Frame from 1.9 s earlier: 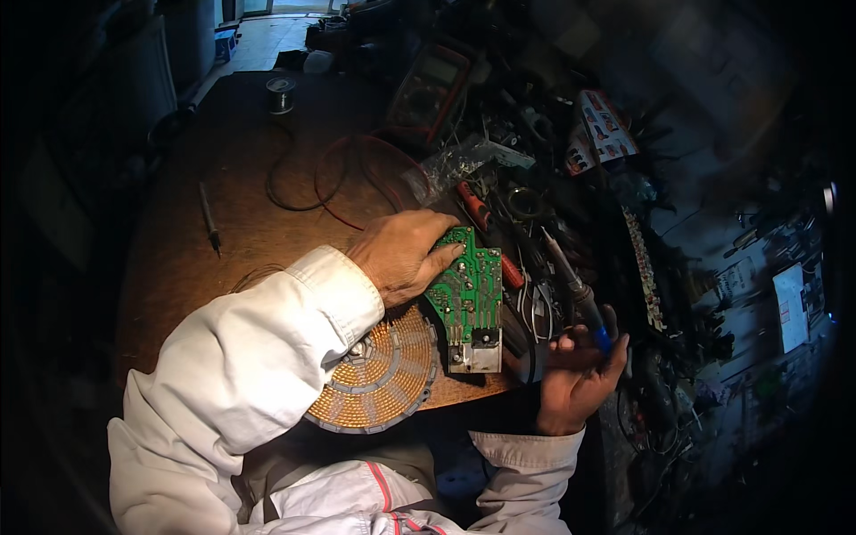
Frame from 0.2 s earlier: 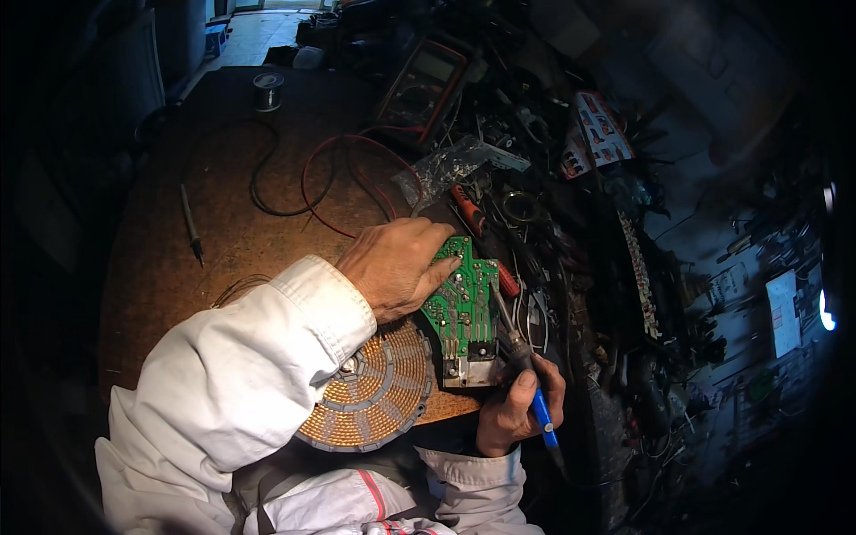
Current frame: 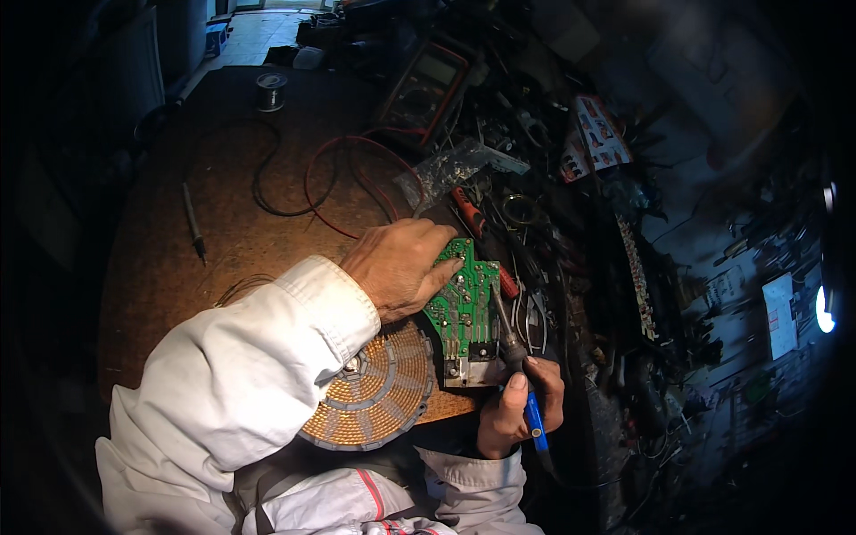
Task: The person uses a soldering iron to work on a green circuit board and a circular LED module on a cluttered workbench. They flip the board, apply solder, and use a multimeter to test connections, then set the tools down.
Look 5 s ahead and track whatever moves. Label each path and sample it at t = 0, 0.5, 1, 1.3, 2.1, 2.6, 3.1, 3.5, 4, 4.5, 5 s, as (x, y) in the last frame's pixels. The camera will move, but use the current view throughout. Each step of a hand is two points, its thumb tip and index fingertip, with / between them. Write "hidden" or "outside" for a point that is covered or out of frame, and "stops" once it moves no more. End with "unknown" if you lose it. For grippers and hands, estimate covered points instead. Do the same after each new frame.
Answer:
right hand: (518, 380)/(527, 361) (516, 379)/(526, 360) (512, 380)/(535, 361) stops

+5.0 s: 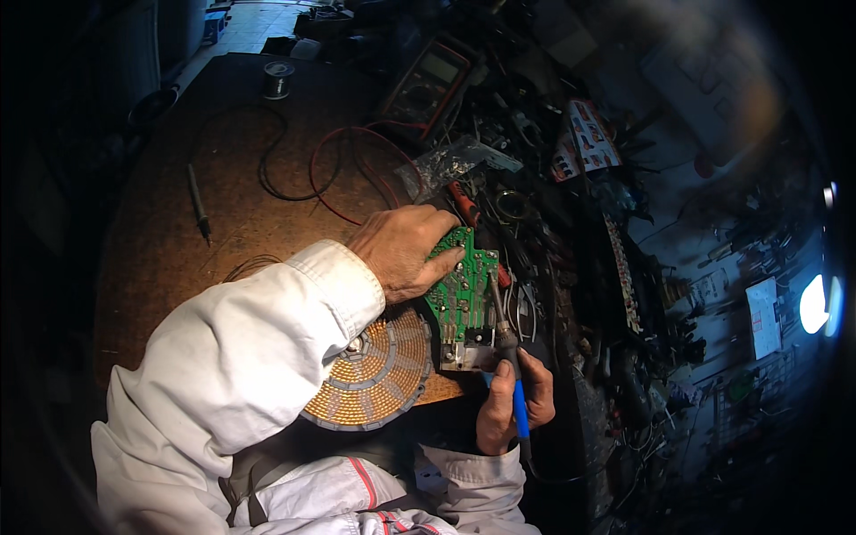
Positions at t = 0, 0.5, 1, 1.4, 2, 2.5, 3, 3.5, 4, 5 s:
right hand: (498, 366)/(518, 353) (500, 367)/(519, 352) (498, 367)/(516, 353) (496, 366)/(512, 351) (492, 368)/(508, 351) (506, 366)/(515, 350) (505, 367)/(518, 347) (513, 363)/(518, 347) (514, 359)/(513, 344) (505, 359)/(516, 353)

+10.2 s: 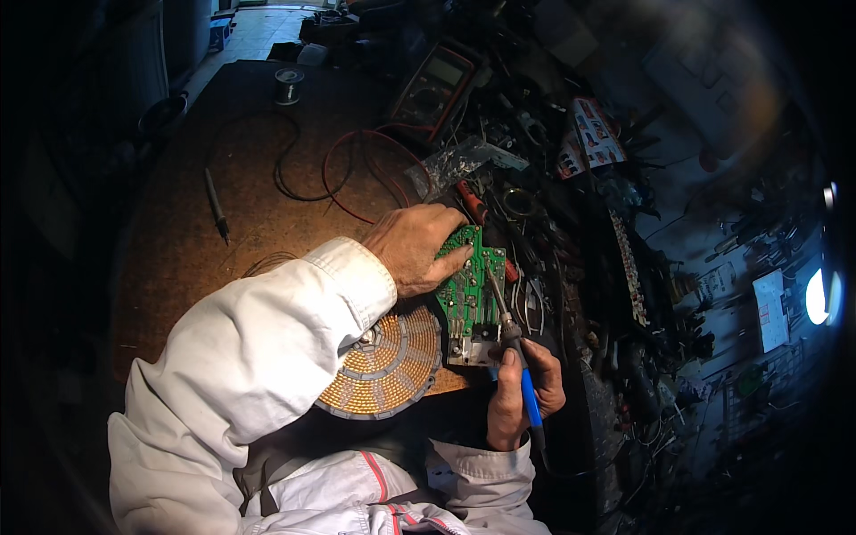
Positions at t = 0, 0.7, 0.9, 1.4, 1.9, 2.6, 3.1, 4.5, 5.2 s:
green circuit board with heat sink: (469, 293) (468, 294) (461, 296) (434, 310) (389, 328) (439, 303) (383, 243) (345, 227) (344, 225)
blue-handled soldering iron: (516, 348) (536, 347) (525, 346) (494, 371) (455, 391) (499, 356) (463, 267) (446, 202) (445, 202)
left hand: (465, 251)/(457, 225) (465, 264)/(459, 225) (454, 276)/(449, 226) (404, 286)/(407, 241) (351, 316)/(345, 286) (404, 288)/(418, 246) (363, 229)/(356, 201) (321, 215)/(303, 196) (320, 213)/(301, 190)
right hand: (509, 356)/(523, 344) (520, 356)/(544, 344) (503, 351)/(536, 339) (446, 377)/(489, 377) (417, 398)/(454, 403) (454, 366)/(501, 361) (449, 283)/(465, 254) (468, 182)/(456, 200) (463, 182)/(455, 198)

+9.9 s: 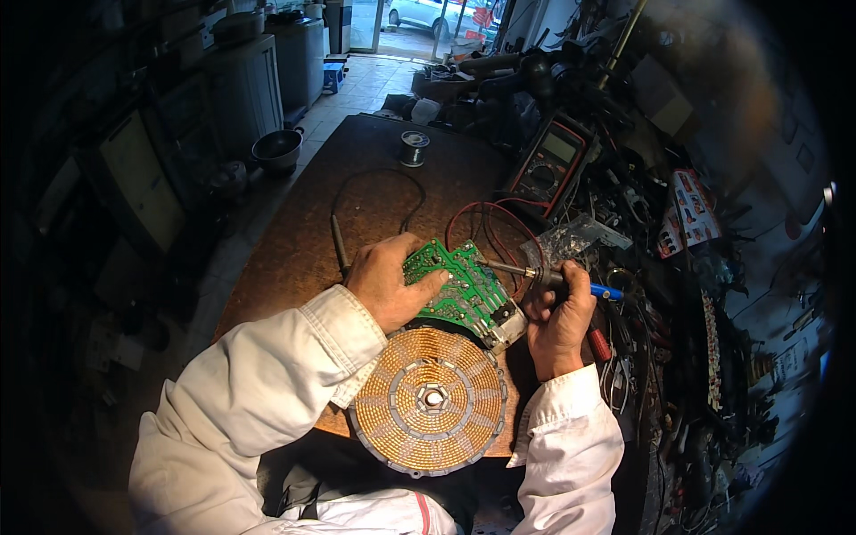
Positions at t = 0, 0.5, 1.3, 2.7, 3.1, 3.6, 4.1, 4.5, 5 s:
blue-handled soldering iron: (552, 278) (552, 277) (549, 277) (551, 277) (550, 278) (549, 280) (547, 278) (551, 278) (568, 261)
left hand: (440, 276)/(423, 257) (439, 276)/(423, 255) (438, 275)/(421, 256) (437, 276)/(422, 256) (436, 276)/(422, 256) (439, 276)/(423, 257) (440, 277)/(423, 256) (439, 277)/(423, 256) (447, 300)/(435, 275)
right hand: (571, 261)/(562, 273) (569, 262)/(563, 276) (567, 259)/(560, 274) (569, 259)/(561, 274) (568, 261)/(560, 274) (566, 260)/(558, 277) (568, 256)/(558, 276) (574, 257)/(563, 273) (566, 254)/(562, 244)

